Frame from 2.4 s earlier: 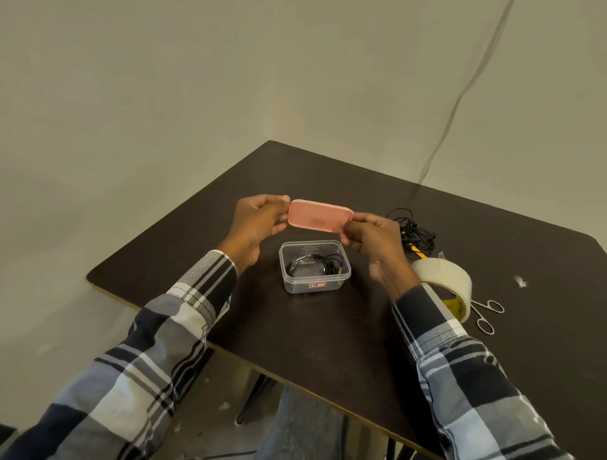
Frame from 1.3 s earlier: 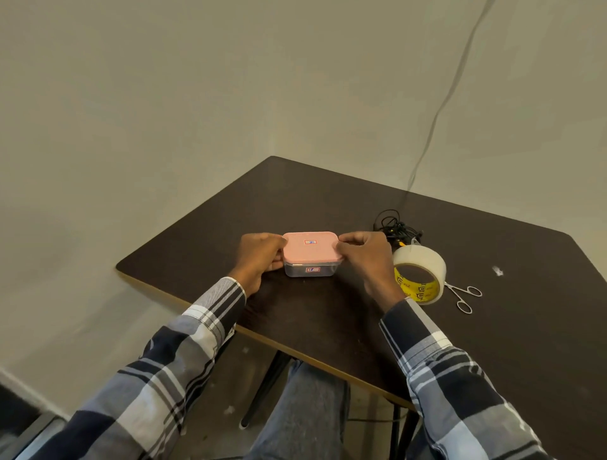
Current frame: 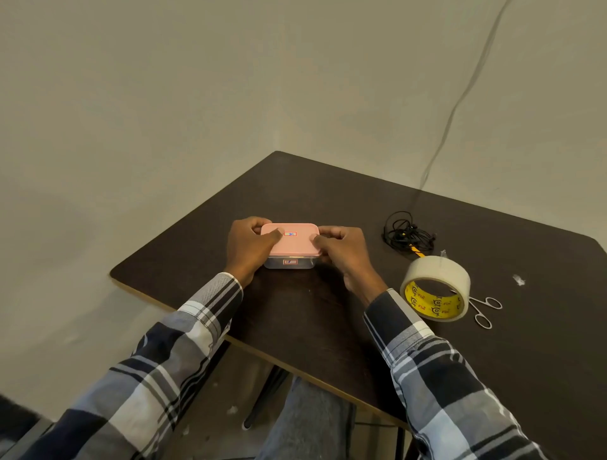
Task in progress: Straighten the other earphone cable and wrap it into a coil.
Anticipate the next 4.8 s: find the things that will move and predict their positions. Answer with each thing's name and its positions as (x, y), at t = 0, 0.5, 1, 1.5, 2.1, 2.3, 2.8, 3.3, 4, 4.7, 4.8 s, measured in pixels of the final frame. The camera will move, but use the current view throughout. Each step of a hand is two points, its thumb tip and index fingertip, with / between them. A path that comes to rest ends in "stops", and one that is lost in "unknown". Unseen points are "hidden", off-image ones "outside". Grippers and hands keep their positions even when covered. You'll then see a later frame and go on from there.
pink plastic lid: (290, 239) (307, 235) stops
clear plastic storage box: (290, 260) (311, 253) stops
black earphones with orange tie: (408, 235) (408, 235) (408, 235) (414, 238) (419, 234) (422, 232) (453, 227) (449, 242) (456, 250) (470, 254) (471, 254)
tape roll with yellow core: (436, 288) (436, 288) (436, 288) (436, 288) (436, 288) (436, 288) (436, 288) (445, 292) (504, 313) (514, 326) (514, 326)
left hand: (278, 227)/(271, 220) (302, 202)/(289, 195) (402, 224)/(395, 215) (409, 245)/(404, 230) (414, 241)/(410, 235) (408, 229)/(408, 228) (403, 198)/(405, 204) (459, 284)/(444, 248) (512, 279)/(479, 302) (475, 217)/(452, 234) (478, 198)/(464, 192)
right hand: (314, 236)/(316, 230) (343, 219)/(350, 216) (441, 217)/(443, 222) (441, 251)/(436, 239) (437, 231)/(432, 227) (453, 211)/(445, 208) (498, 184)/(493, 180) (468, 195)/(461, 198) (493, 211)/(485, 212) (507, 208)/(498, 207) (500, 195)/(491, 193)

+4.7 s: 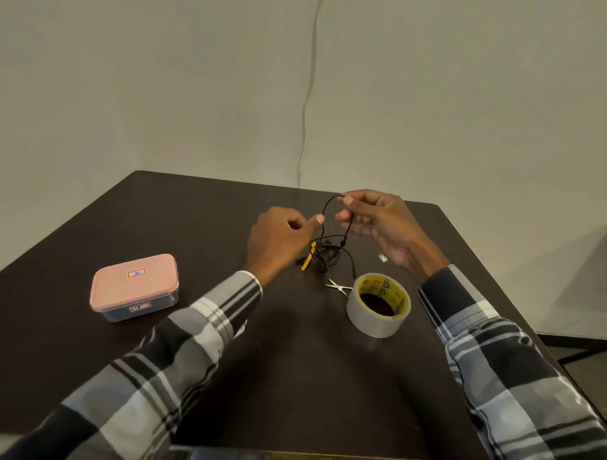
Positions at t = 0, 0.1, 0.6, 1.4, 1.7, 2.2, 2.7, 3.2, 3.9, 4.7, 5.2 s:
black earphones with orange tie: (326, 250) (324, 251) (277, 220) (273, 247) (270, 248) (272, 250) (276, 239) (264, 226) (282, 254) (279, 259) (294, 214)
left hand: (321, 214)/(309, 234) (318, 196)/(309, 192) (241, 134)/(247, 134) (249, 202)/(244, 220) (284, 210)/(253, 186) (289, 210)/(290, 213) (283, 202)/(260, 208) (248, 184)/(233, 213) (251, 216)/(250, 202) (286, 177)/(293, 179) (240, 164)/(242, 172)
right hand: (345, 201)/(339, 201) (334, 191)/(328, 190) (328, 168)/(340, 179) (313, 166)/(317, 173) (298, 168)/(299, 174) (289, 187)/(292, 174) (306, 189)/(315, 187) (301, 177)/(317, 193) (312, 172)/(300, 171) (300, 173)/(297, 163) (329, 152)/(325, 188)

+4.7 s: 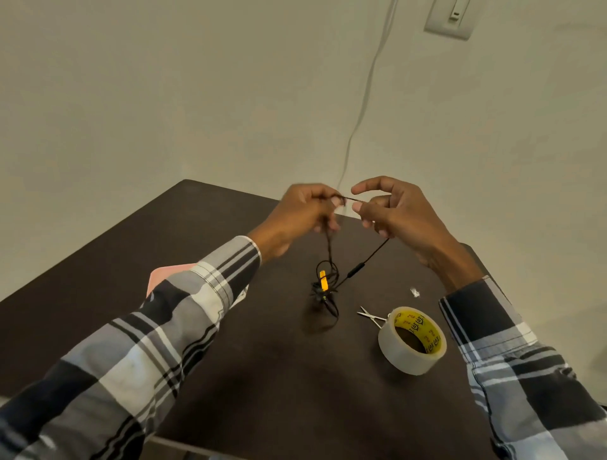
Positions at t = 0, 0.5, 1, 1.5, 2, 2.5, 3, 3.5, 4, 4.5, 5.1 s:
black earphones with orange tie: (326, 282) (344, 240) (339, 247) (307, 280) (299, 279) (314, 261) (313, 264) (316, 262) (309, 261) (321, 277) (318, 284)
left hand: (340, 205)/(346, 208) (297, 188)/(297, 195) (282, 228)/(259, 230) (271, 256)/(277, 248) (285, 265)/(297, 255) (299, 256)/(297, 267) (313, 249)/(314, 257) (320, 263)/(313, 257) (308, 255)/(307, 250) (305, 265)/(296, 245) (290, 312)/(292, 284)
right hand: (355, 203)/(352, 193) (385, 187)/(373, 219) (376, 191)/(385, 222) (323, 329)/(315, 317) (299, 286)/(310, 282) (332, 255)/(324, 252) (323, 254)/(324, 255) (332, 252)/(326, 246) (332, 250)/(325, 250) (356, 263)/(346, 251) (345, 286)/(339, 273)

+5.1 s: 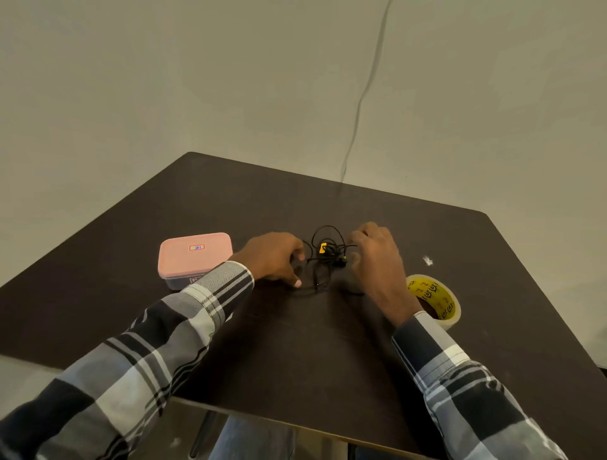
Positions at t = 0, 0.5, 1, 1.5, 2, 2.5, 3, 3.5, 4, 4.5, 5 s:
black earphones with orange tie: (328, 253) (321, 256) (325, 262) (345, 238) (329, 250) (352, 248) (307, 253) (318, 259) (325, 244) (327, 226) (333, 214)
left hand: (300, 281)/(302, 254) (307, 283)/(313, 237) (296, 221)/(304, 218) (329, 269)/(325, 259) (298, 199)/(314, 199) (309, 165)/(333, 175) (298, 152)/(323, 158) (286, 108)/(309, 105) (245, 167)/(261, 170) (330, 219)/(322, 203) (309, 196)/(296, 188)
right hand: (356, 255)/(350, 242) (334, 255)/(330, 253) (351, 267)/(335, 261) (364, 241)/(358, 235) (380, 265)/(348, 264) (363, 183)/(335, 194) (369, 210)/(360, 197) (320, 245)/(325, 249) (333, 235)/(330, 225) (334, 201)/(332, 191) (356, 207)/(355, 204)

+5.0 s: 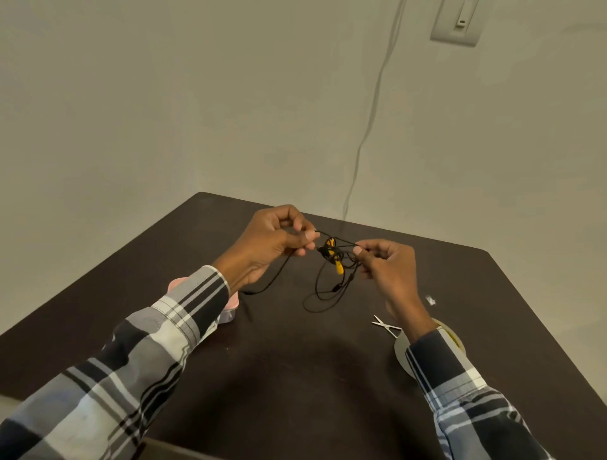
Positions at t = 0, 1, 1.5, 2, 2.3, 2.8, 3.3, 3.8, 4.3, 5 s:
black earphones with orange tie: (334, 256) (322, 273) (337, 254) (343, 246) (324, 252) (334, 262) (352, 254) (343, 265) (366, 257) (344, 268)
left hand: (311, 239)/(299, 233) (320, 249)/(315, 239) (327, 231)/(330, 236) (304, 208)/(311, 214) (309, 216)/(318, 222) (326, 217)/(334, 228) (331, 237)/(330, 252) (345, 239)/(345, 237) (314, 205)/(321, 210) (346, 256)/(341, 255)
right hand: (357, 249)/(356, 247) (319, 266)/(323, 263) (352, 241)/(342, 247) (379, 250)/(372, 248) (354, 259)/(352, 245) (339, 249)/(336, 243) (354, 230)/(355, 231) (350, 242)/(349, 238) (360, 252)/(358, 250) (347, 260)/(339, 251)

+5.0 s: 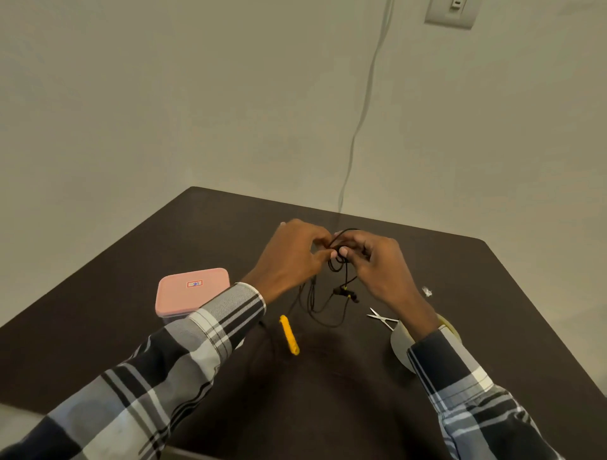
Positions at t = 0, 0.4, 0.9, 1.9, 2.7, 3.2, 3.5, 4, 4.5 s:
black earphones with orange tie: (338, 261) (335, 260) (339, 255) (335, 268) (332, 270) (336, 282) (338, 285) (326, 278) (323, 257)
left hand: (339, 248)/(335, 248) (326, 244)/(327, 227) (334, 245)/(338, 242) (330, 252)/(329, 256) (323, 248)/(326, 258) (338, 268)/(332, 268) (327, 284)/(334, 274) (320, 272)/(322, 257) (301, 250)/(309, 233)
right hand: (341, 252)/(332, 243) (341, 251)/(338, 242) (348, 250)/(348, 230) (342, 254)/(340, 251) (340, 255)/(339, 253) (344, 254)/(339, 251) (337, 233)/(345, 266) (343, 244)/(339, 249) (325, 283)/(327, 257)

